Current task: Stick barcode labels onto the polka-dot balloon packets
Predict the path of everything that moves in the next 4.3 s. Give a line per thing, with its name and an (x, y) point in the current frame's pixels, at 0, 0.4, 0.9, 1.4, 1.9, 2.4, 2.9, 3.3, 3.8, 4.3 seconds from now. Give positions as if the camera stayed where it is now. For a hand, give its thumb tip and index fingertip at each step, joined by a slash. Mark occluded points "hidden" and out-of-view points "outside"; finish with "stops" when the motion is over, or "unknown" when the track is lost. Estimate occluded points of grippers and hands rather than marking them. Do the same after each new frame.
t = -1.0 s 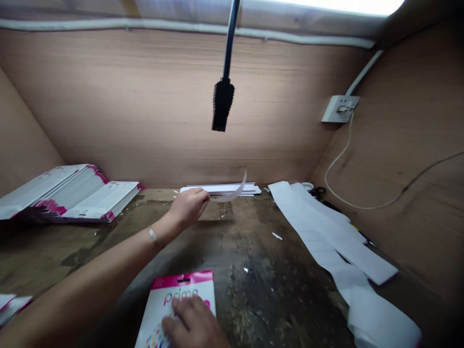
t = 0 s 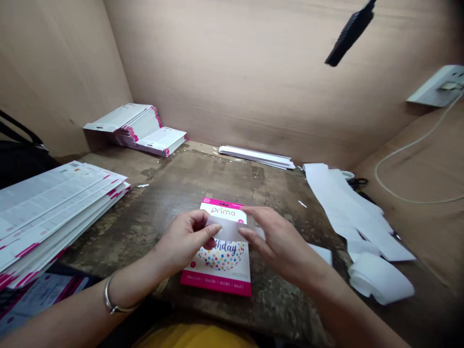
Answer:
stack of polka-dot balloon packets: (219, 246) (219, 246) (219, 246) (219, 246) (219, 246) (218, 239) (224, 251) (220, 247) (218, 254) (223, 257)
white paper strip: (279, 244) (259, 250) (267, 251) (266, 245) (265, 249) (272, 249) (266, 259) (267, 244) (249, 234) (229, 255)
left hand: (225, 226)/(218, 233) (205, 269)/(218, 259) (203, 272)/(211, 261) (203, 271)/(212, 261) (195, 230)/(197, 216) (221, 230)/(215, 221) (220, 235)/(215, 222) (216, 231)/(207, 217) (215, 241)/(205, 221) (215, 241)/(202, 219)
right hand: (242, 228)/(240, 214) (237, 215)/(238, 225) (219, 227)/(224, 237) (224, 236)/(222, 227) (222, 263)/(215, 241) (226, 264)/(220, 240) (254, 232)/(253, 239) (235, 264)/(225, 242) (234, 265)/(249, 234) (248, 256)/(234, 241)

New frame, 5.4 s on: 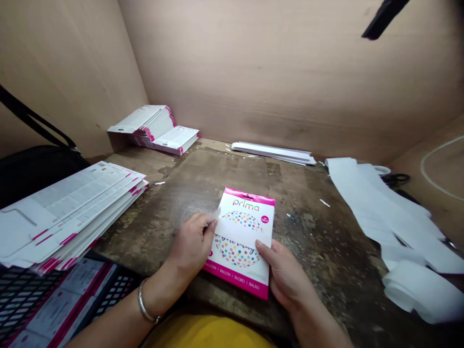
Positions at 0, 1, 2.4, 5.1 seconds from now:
left hand: (215, 222)/(218, 223) (222, 230)/(225, 230) (224, 234)/(227, 232) (221, 257)/(229, 246)
right hand: (254, 239)/(248, 232) (214, 259)/(219, 230) (224, 282)/(229, 249) (328, 257)/(325, 259)

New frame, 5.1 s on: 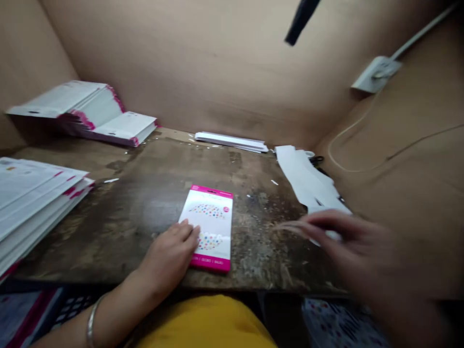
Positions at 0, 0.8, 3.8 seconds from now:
small barcode label: (284, 228) (207, 221) hidden
right hand: (273, 221)/(272, 223) (212, 220)/(213, 224) unknown

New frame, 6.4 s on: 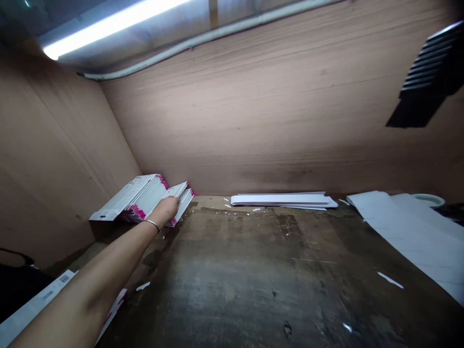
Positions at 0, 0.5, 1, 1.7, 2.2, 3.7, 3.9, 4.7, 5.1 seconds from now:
stack of polka-dot balloon packets: (174, 199) (174, 200) (211, 201) outside outside outside stops
white paper strip: hidden hidden hidden hidden hidden (284, 199) (288, 198) (310, 209) outside
left hand: (182, 207)/(180, 202) (180, 207)/(178, 200) (196, 213)/(210, 198) unknown

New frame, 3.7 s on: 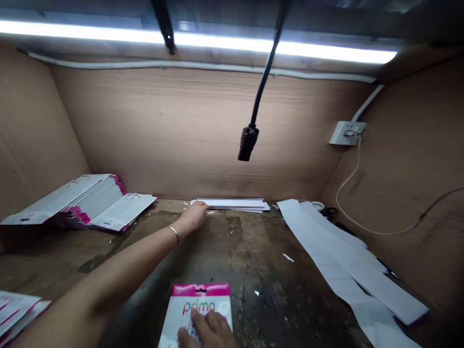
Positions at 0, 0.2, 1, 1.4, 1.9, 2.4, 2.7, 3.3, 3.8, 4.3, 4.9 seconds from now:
stack of polka-dot balloon packets: (197, 327) (197, 327) (197, 327) (197, 327) (197, 327) (197, 327) (197, 327) (197, 327) (197, 327) (197, 327) outside
white paper strip: (231, 202) (236, 202) (243, 208) outside outside outside outside outside outside outside outside
left hand: (211, 214)/(211, 210) (214, 206)/(213, 202) (221, 221)/(220, 223) outside outside outside outside outside outside (165, 347)/(163, 335) outside/(168, 346)

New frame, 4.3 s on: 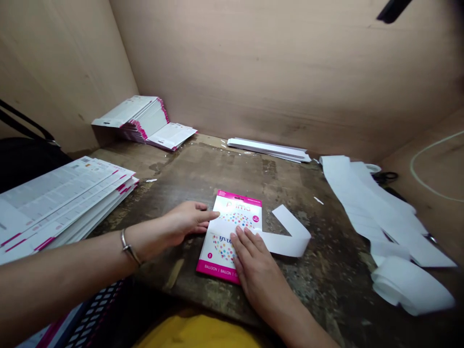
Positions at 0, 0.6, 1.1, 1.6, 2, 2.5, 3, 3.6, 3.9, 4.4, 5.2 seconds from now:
stack of polka-dot balloon packets: (233, 236) (233, 242) (229, 238) (225, 247) (234, 252) (242, 235) (235, 242) (235, 241) (231, 240) stops
white paper strip: (272, 242) (272, 248) (270, 233) (257, 233) (238, 248) (239, 232) (231, 233) (233, 232) (230, 231) (231, 234) (233, 237)
left hand: (223, 213)/(216, 210) (232, 229)/(223, 214) (229, 226)/(215, 210) (229, 236)/(218, 215) (225, 240)/(217, 218) (202, 223)/(226, 229) (201, 222)/(204, 221) (208, 226)/(216, 225) (208, 211)/(204, 220) (212, 233)/(216, 234) (211, 230)/(214, 227)
right hand: (239, 256)/(231, 235) (277, 239)/(278, 235) (263, 256)/(254, 230) (241, 258)/(255, 227) (257, 247)/(245, 235) (260, 237)/(250, 223) (250, 238)/(244, 228) (243, 235)/(240, 227) (242, 235)/(239, 229) (247, 237)/(256, 221) (206, 274)/(205, 238)

